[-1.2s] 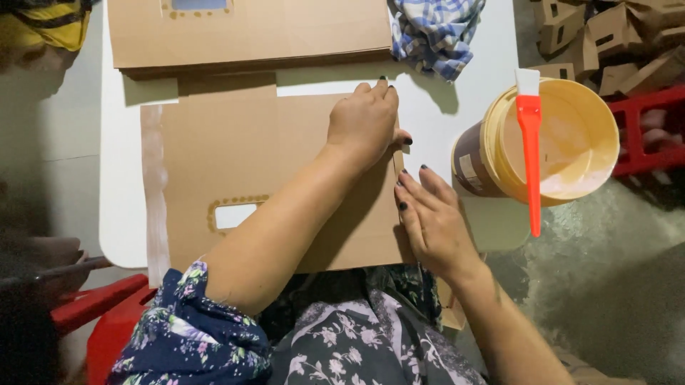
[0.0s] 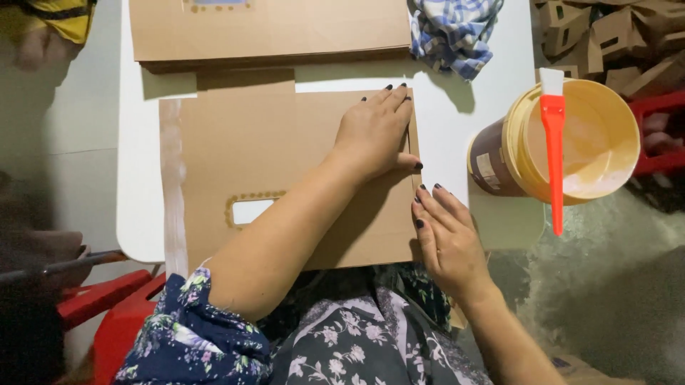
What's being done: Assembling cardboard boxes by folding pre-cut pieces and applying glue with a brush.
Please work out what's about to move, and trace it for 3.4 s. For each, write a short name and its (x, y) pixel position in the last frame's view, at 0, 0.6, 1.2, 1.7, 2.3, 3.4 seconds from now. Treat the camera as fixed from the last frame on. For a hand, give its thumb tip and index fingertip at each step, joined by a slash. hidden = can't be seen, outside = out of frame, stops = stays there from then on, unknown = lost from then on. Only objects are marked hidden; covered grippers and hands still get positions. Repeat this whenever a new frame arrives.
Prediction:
left hand: (418, 167)/(409, 100) (397, 112)/(402, 117) (384, 286)/(367, 213) (318, 285)/(292, 215) (330, 283)/(296, 216) (299, 237)/(301, 221)
right hand: (423, 224)/(414, 201) (408, 267)/(412, 244) (420, 246)/(424, 232) (420, 211)/(435, 206) (424, 199)/(431, 196) (379, 219)/(365, 174)

